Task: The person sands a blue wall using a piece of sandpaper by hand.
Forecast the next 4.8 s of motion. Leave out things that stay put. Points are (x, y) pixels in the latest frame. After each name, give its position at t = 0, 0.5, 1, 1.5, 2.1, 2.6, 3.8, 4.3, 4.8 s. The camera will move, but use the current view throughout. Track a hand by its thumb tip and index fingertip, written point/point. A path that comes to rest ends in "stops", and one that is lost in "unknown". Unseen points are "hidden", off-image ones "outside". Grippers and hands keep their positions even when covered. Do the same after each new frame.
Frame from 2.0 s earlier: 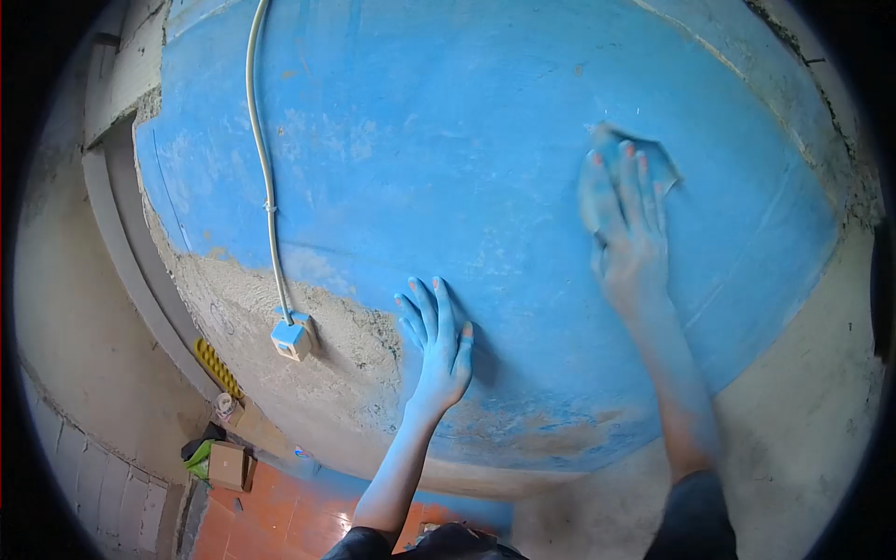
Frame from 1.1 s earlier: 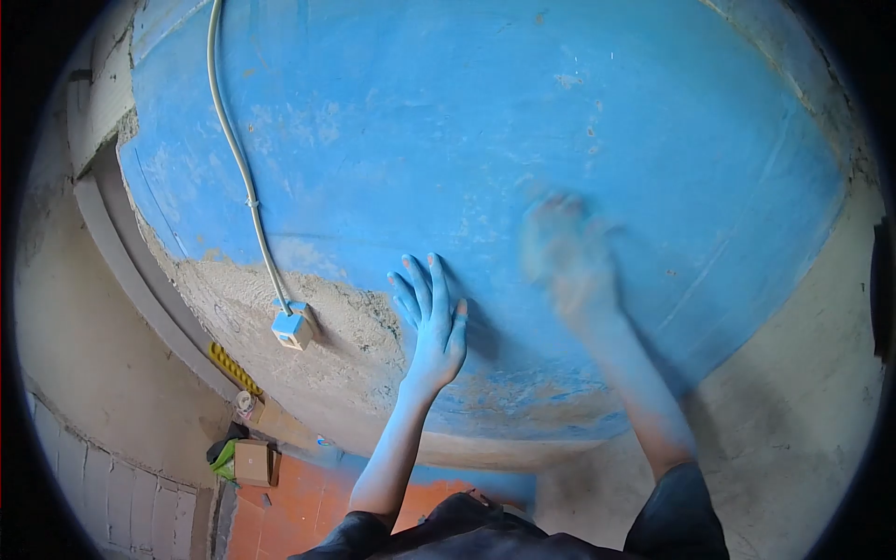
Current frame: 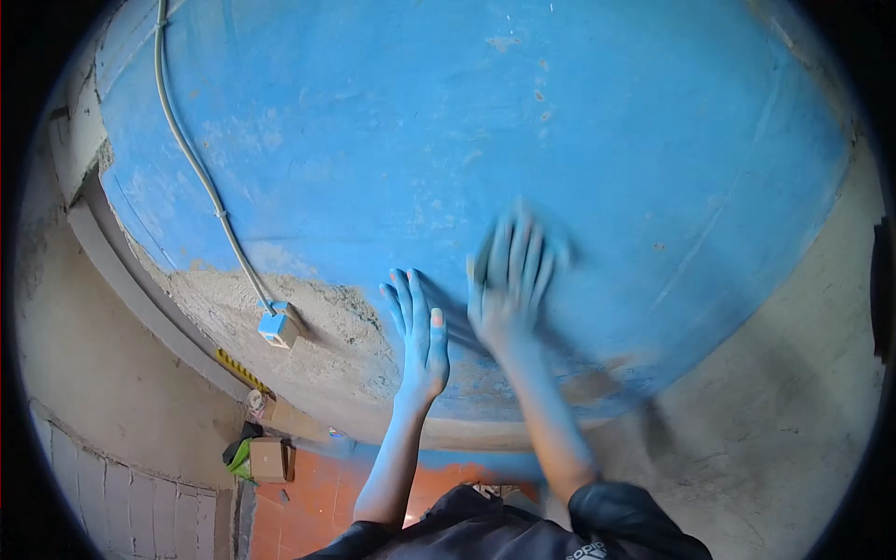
sandpaper sheet: (524, 252) (537, 310) (529, 333) (590, 308) (671, 262) (635, 318) (641, 352) (693, 313) (676, 285)
left hand: (439, 311)/(410, 272) (440, 319)/(414, 278) (448, 316)/(415, 277) (499, 317)/(458, 276) (505, 324)/(469, 279) (507, 326)/(475, 282) (561, 341)/(547, 302) (562, 338)/(537, 307) (574, 339)/(552, 306)
right hand: (477, 270)/(505, 226) (492, 315)/(532, 290) (501, 348)/(515, 312) (551, 318)/(584, 284) (625, 261)/(665, 244) (597, 310)/(618, 305) (620, 341)/(638, 338) (652, 304)/(661, 293) (626, 303)/(642, 280)

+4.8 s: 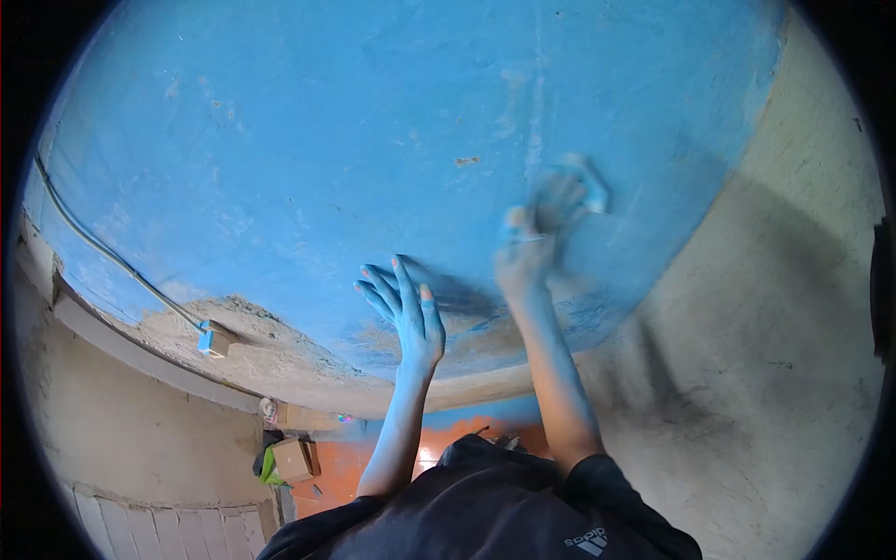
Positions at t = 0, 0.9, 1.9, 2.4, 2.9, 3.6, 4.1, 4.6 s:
sandpaper sheet: (567, 195) (468, 270) (498, 202) (506, 218) (630, 157) (510, 112) (611, 175) (460, 281)
left hand: (425, 291)/(392, 260) (400, 278)/(376, 242) (342, 287)/(321, 246) (376, 273)/(353, 233) (455, 259)/(415, 221) (390, 285)/(356, 257) (347, 295)/(324, 261) (387, 289)/(369, 244)
right hand: (502, 231)/(518, 199) (432, 267)/(465, 233) (464, 221)/(480, 177) (499, 213)/(503, 177) (553, 199)/(576, 151) (485, 157)/(467, 104) (536, 208)/(552, 170) (443, 299)/(438, 267)

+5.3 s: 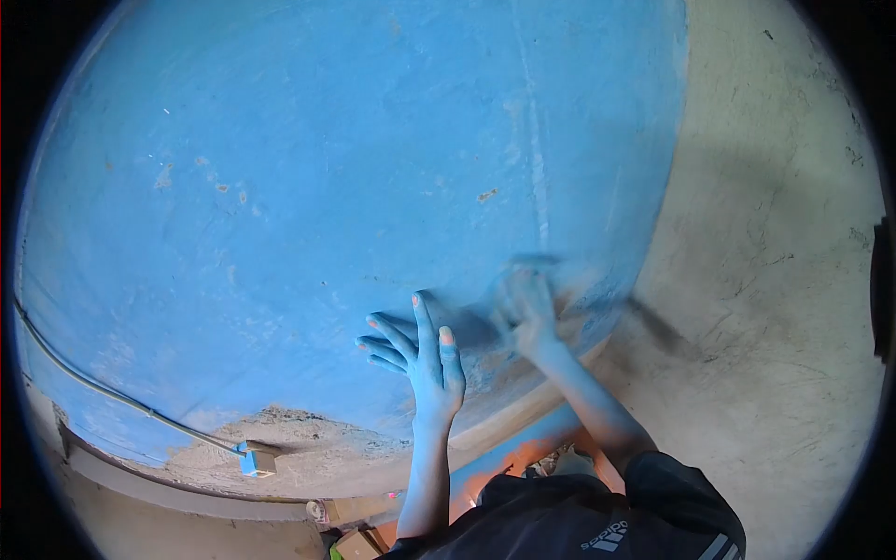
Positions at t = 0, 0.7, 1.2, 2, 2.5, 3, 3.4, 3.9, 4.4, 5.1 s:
sandpaper sheet: (525, 288) (571, 271) (592, 251) (629, 134) (631, 146) (575, 169) (606, 205) (583, 238) (583, 272) (579, 272)
left hand: (446, 337)/(411, 303) (453, 334)/(419, 299) (487, 318)/(450, 282) (560, 270)/(527, 239) (552, 280)/(520, 253) (486, 302)/(449, 275) (464, 323)/(435, 291) (471, 326)/(445, 293) (486, 325)/(458, 290) (538, 283)/(511, 251)
right hand: (496, 312)/(507, 277) (526, 294)/(529, 266) (548, 270)/(577, 244) (592, 171)/(606, 132) (591, 169)/(610, 134) (528, 203)/(553, 156) (562, 235)/(576, 214) (539, 263)/(560, 246) (554, 279)/(577, 259) (550, 289)/(561, 260)

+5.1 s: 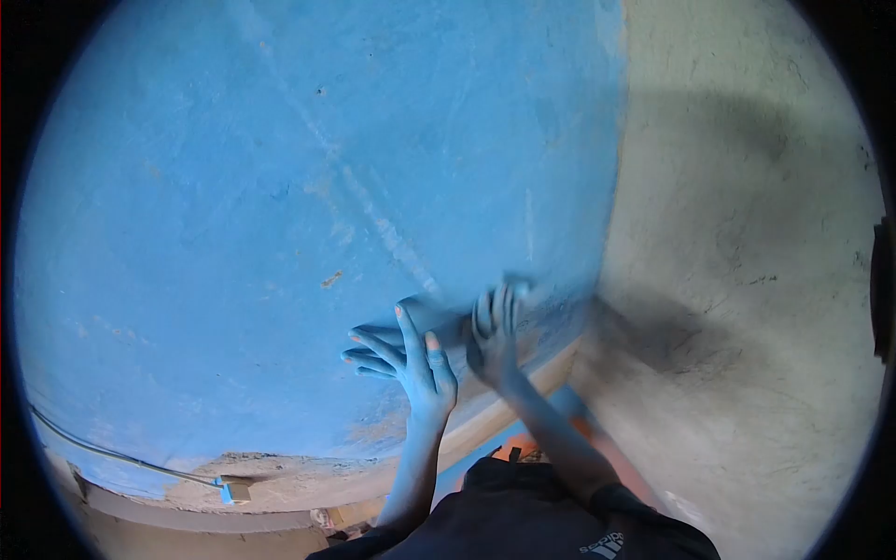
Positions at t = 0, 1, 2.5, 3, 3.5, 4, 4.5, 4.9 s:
sandpaper sheet: (501, 307) (550, 178) (419, 228) (372, 324) (361, 381) (367, 396) (348, 372) (347, 368)
left hand: (429, 342)/(396, 310) (457, 319)/(415, 293) (339, 401)/(308, 374) unknown
right hand: (469, 327)/(478, 296) (509, 224)/(519, 175) (368, 284)/(395, 223) (334, 352)/(352, 302) (346, 400)/(338, 371) (356, 420)/(335, 388) (340, 401)/(321, 366) (338, 400)/(321, 363)

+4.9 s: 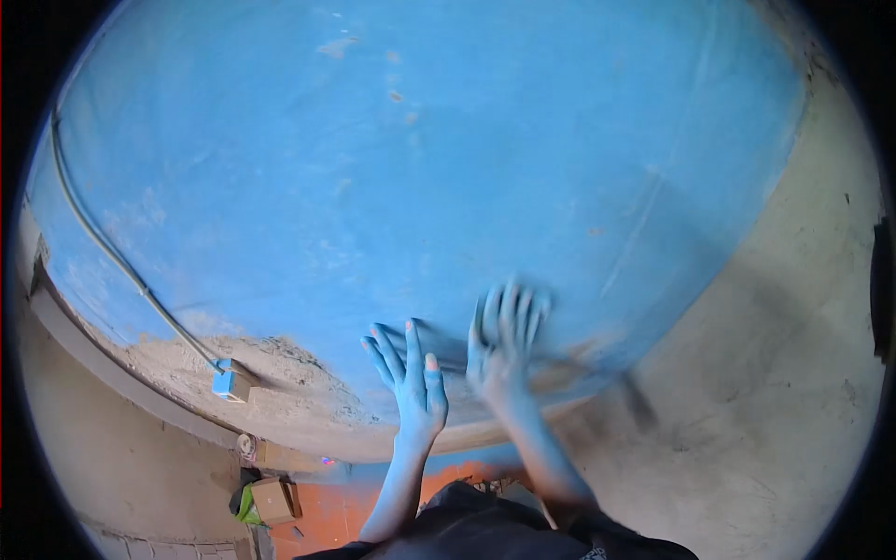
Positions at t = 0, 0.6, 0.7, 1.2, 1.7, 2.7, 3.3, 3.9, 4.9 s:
sandpaper sheet: (514, 312) (659, 205) (643, 241) (626, 253) (659, 134) (430, 119) (350, 157) (299, 141) (330, 229)
left hand: (431, 354)/(408, 320) (516, 336)/(488, 298) (535, 333)/(508, 295) (578, 316)/(550, 278) (549, 278)/(520, 239) unknown
right hand: (476, 340)/(493, 296) (609, 236)/(639, 194) (601, 253)/(630, 217) (623, 263)/(615, 225) (652, 174)/(639, 135) (451, 170)/(408, 128) (392, 191)/(322, 164) (344, 179)/(283, 160) (360, 266)/(308, 243)

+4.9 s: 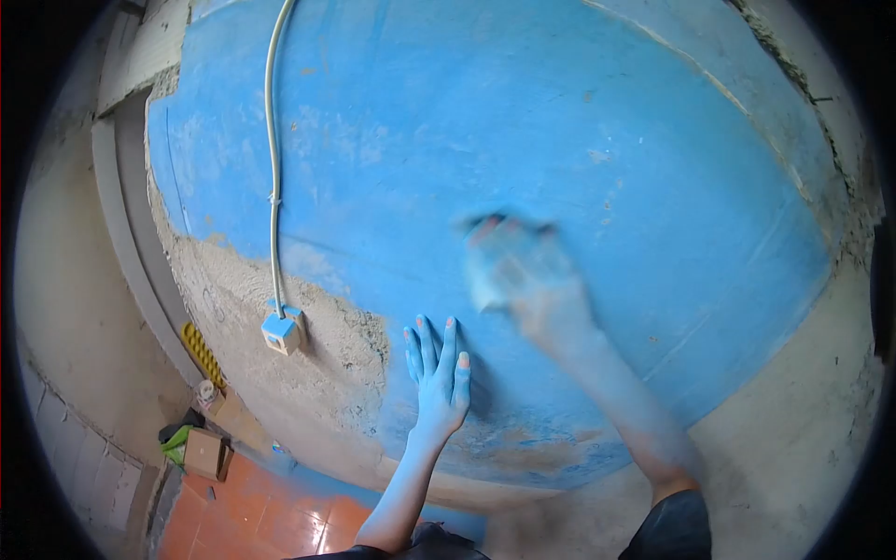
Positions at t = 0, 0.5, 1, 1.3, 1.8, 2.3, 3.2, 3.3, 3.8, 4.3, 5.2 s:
sandpaper sheet: (507, 259) (519, 196) (562, 293) (510, 413) (551, 402) (601, 401) (616, 420) (697, 387) (698, 377) (693, 369) (676, 346)
left hand: (464, 356)/(450, 321) (455, 371)/(440, 339) (457, 379)/(441, 345) (462, 384)/(450, 350) (509, 390)/(487, 353) (543, 397)/(534, 364) (655, 401)/(653, 370) (652, 400)/(651, 370) (647, 402)/(645, 373) (615, 398)/(604, 367) (562, 399)/(549, 366)
right hand: (512, 296)/(486, 259) (488, 262)/(493, 188) (512, 329)/(543, 281) (487, 418)/(499, 390) (520, 395)/(554, 379) (570, 399)/(601, 386) (595, 409)/(614, 401) (676, 382)/(697, 374) (670, 379)/(691, 367) (660, 370)/(686, 358) (634, 343)/(671, 335)

